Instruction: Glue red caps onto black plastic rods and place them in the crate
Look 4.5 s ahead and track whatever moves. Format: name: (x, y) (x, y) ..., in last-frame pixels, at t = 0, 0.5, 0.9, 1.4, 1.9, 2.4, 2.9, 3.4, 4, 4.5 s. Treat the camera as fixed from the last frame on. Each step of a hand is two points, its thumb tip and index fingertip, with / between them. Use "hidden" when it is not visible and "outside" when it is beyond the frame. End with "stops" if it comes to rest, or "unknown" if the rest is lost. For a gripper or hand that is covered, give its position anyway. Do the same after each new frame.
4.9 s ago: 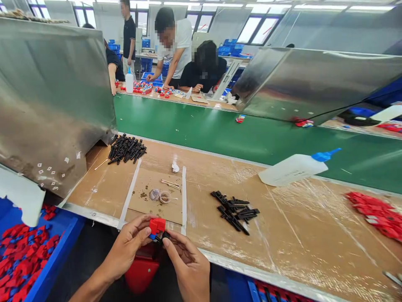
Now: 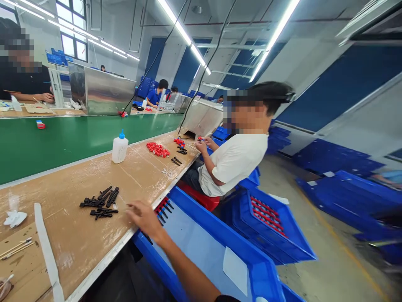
black plastic rod: (103, 214) (87, 250) outside outside outside outside outside outside outside outside
cotton swab: (6, 281) (8, 284) (9, 286) (11, 289) (20, 277) (28, 277) (16, 283) (24, 294) outside outside
right hand: (129, 211)/(129, 204) (102, 247)/(102, 236) outside outside (12, 284)/(15, 276) (20, 286)/(21, 279) (11, 292)/(5, 289) outside/(10, 300) outside outside

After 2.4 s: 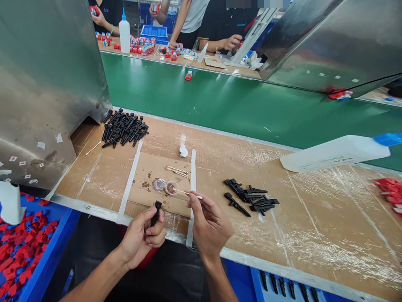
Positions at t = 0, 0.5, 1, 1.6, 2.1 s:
cotton swab: (187, 193) (180, 189) (186, 203) (174, 211) (173, 210)
right hand: (191, 198)/(191, 194) (185, 196)/(183, 190) (190, 210)/(191, 204) (178, 217)/(177, 210) (176, 217)/(175, 211)

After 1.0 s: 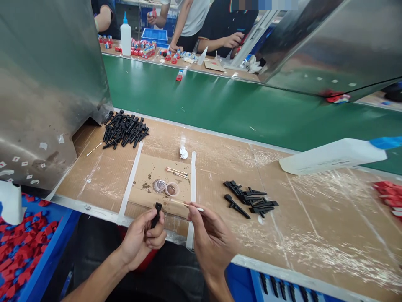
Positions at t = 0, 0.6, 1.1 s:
cotton swab: (187, 205) (175, 212) (173, 212)
right hand: (190, 211)/(191, 205) (178, 218)/(178, 212) (177, 219)/(175, 212)

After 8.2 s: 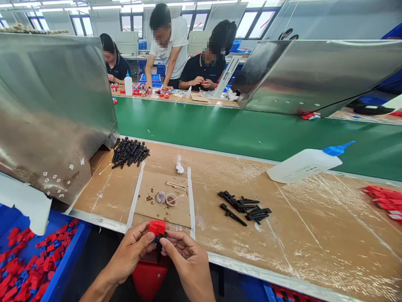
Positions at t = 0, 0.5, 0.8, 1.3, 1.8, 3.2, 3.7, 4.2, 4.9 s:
black plastic rod: (160, 245) (151, 269) (159, 259) (162, 263) (167, 262) hidden outside stops
red cap with blue joint: (157, 229) (158, 245) (173, 249) (175, 261) (178, 253) outside (282, 289) stops
left hand: (156, 232)/(164, 224) (156, 244)/(167, 249) (164, 267)/(170, 237) (165, 271)/(173, 243) (170, 266)/(172, 241) unknown
right hand: (162, 240)/(163, 236) (156, 263)/(164, 226) (168, 271)/(168, 236) (167, 273)/(167, 246) (175, 268)/(176, 236) outside outside (278, 238)/(286, 226) (225, 203)/(220, 196)

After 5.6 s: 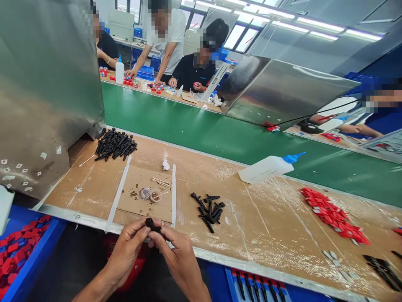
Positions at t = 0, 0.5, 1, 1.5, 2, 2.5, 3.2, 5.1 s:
cotton swab: (162, 194) (162, 194) (159, 196) (169, 199) (158, 214) (157, 213) (155, 216) (162, 195)
black plastic rod: (157, 229) (136, 221) (140, 221) (142, 220) (142, 220) (142, 220) (142, 221) hidden
left hand: (149, 225)/(155, 225) (137, 210)/(143, 220) (140, 210)/(147, 221) (142, 212)/(147, 222) (142, 212)/(147, 221) (142, 212)/(148, 221) (142, 211)/(147, 220) (8, 238)/(5, 236)
right hand: (152, 234)/(149, 242) (164, 211)/(164, 207) (158, 197)/(156, 195) (172, 200)/(171, 199) (160, 216)/(158, 212) (158, 217)/(156, 213) (156, 219)/(153, 215) unknown

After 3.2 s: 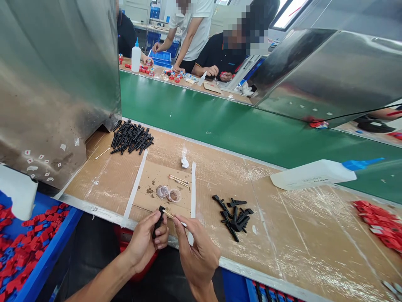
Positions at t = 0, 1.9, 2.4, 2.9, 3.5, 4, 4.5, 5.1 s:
cotton swab: (175, 218) (181, 194) stops
black plastic rod: (158, 220) hidden hidden (132, 273) (172, 245) (151, 260) (151, 260) (155, 268)
red cap with blue joint: hidden hidden (12, 237) (65, 241) (137, 229) (137, 230) (145, 235) (153, 240)
left hand: (160, 210)/(165, 221) (34, 220)/(31, 218) (23, 223)/(21, 227) (63, 233)/(72, 230) (138, 254)/(146, 218) (140, 224)/(132, 240) (149, 226)/(139, 242) (157, 225)/(148, 244)

